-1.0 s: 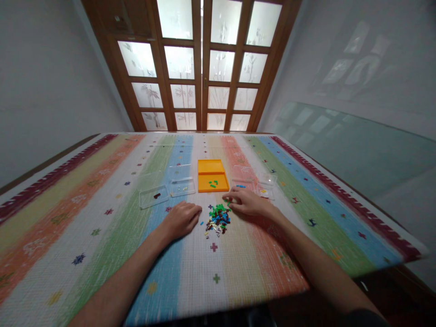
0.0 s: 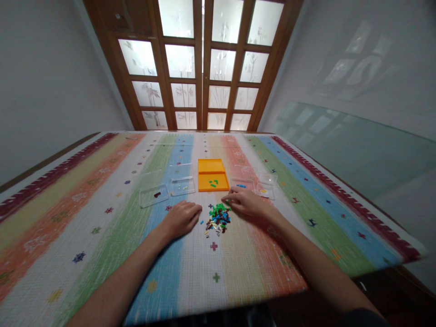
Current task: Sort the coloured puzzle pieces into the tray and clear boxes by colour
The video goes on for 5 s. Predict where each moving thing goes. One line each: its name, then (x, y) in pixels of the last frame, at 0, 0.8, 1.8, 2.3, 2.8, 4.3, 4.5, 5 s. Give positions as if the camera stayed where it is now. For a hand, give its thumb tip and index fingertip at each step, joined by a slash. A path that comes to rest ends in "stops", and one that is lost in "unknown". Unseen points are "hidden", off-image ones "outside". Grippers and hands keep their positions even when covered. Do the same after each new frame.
green puzzle piece: (225, 202) (230, 202) hidden hidden hidden (225, 186) stops
right hand: (230, 203)/(223, 205) (236, 204)/(231, 204) (233, 205)/(227, 207) (231, 206)/(228, 207) (228, 189)/(225, 189) (233, 213)/(228, 211) (232, 214)/(226, 213) (236, 220)/(231, 222)

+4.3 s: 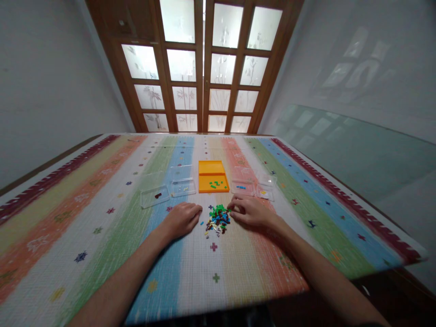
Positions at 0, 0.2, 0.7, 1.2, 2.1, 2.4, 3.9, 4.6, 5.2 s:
blue puzzle piece: hidden hidden hidden hidden (227, 217) (227, 217) (231, 199) (244, 185) (249, 186)
right hand: (232, 214)/(228, 212) (232, 215)/(226, 214) (236, 221)/(231, 223) (230, 220)/(228, 222) (230, 221)/(228, 220) (229, 220)/(223, 217) (232, 203)/(231, 204) (244, 185)/(244, 185) (251, 186)/(246, 184)

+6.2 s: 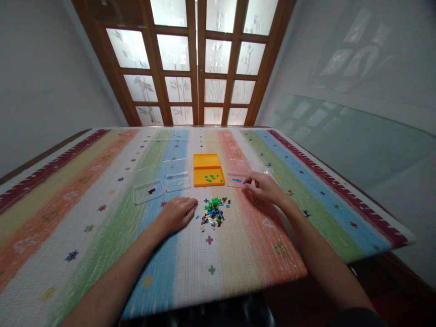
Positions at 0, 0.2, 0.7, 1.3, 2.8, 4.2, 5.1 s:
yellow puzzle piece: hidden hidden hidden hidden hidden (221, 199) (265, 181)
left hand: (194, 208)/(197, 208) (194, 208)/(197, 209) (194, 208)/(197, 208) (194, 208)/(196, 208) (197, 230)/(198, 228) (206, 210)/(208, 211) (199, 215)/(202, 217)
right hand: (246, 186)/(243, 187) (247, 179)/(244, 180) (230, 206)/(229, 205) (229, 210)/(225, 214) (226, 206)/(218, 206) (227, 199)/(222, 201) (267, 183)/(263, 186)

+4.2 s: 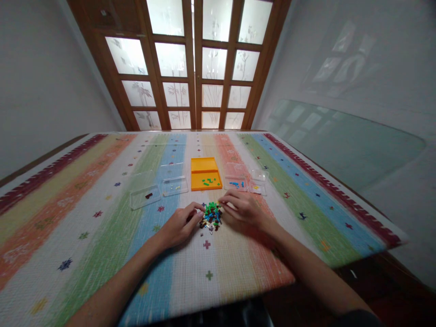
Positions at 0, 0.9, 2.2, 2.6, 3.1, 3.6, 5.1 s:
yellow puzzle piece: (219, 203) (262, 184) hidden hidden hidden hidden hidden
yellow puzzle piece: hidden hidden hidden (206, 216) (237, 187) (260, 184) hidden
left hand: (203, 214)/(205, 215) (196, 219)/(200, 221) (206, 219)/(207, 220) (207, 219)/(208, 221) (196, 204)/(201, 215) (193, 206)/(199, 203) (201, 222)/(205, 222)
right hand: (225, 203)/(219, 205) (264, 186)/(260, 189) (211, 222)/(207, 219) (214, 221)/(210, 224) (240, 190)/(236, 191) (263, 185)/(260, 186) (226, 207)/(228, 212)

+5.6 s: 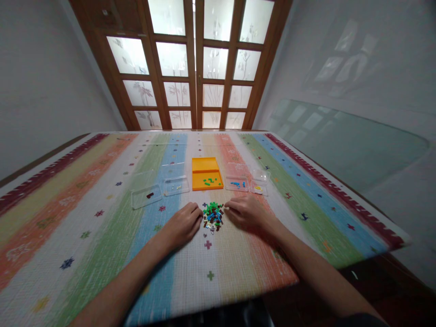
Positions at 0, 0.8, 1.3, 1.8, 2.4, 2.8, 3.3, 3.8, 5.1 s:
brown puzzle piece: hidden hidden hidden hidden (205, 222) (168, 189) (148, 192) hidden (145, 196)
left hand: (202, 218)/(204, 221) (154, 192)/(156, 193) (149, 191)/(154, 188) (198, 217)/(200, 217) (204, 223)/(207, 226) (166, 191)/(167, 192) (146, 192)/(147, 196) (158, 190)/(160, 191) (198, 210)/(199, 211)

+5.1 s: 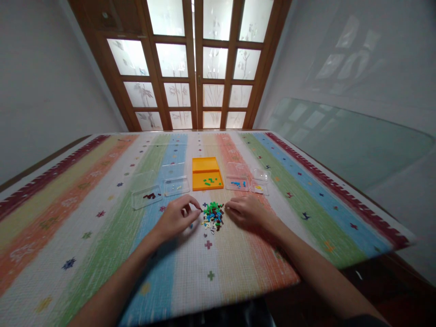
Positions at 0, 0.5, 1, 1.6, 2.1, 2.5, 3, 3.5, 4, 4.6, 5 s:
brown puzzle piece: (202, 211) (139, 189) (140, 196) (140, 201) stops
white puzzle piece: hidden hidden hidden hidden hidden hidden (206, 222) (185, 196) (177, 182) (178, 184) (179, 186)
left hand: (198, 210)/(199, 211) (139, 189)/(138, 189) (139, 198)/(140, 198) (138, 193)/(142, 193) (202, 219)/(205, 221) (205, 223)/(208, 225) (205, 224)/(207, 226) (184, 197)/(185, 198) (176, 184)/(178, 185) (180, 183)/(182, 184) (205, 222)/(206, 226)

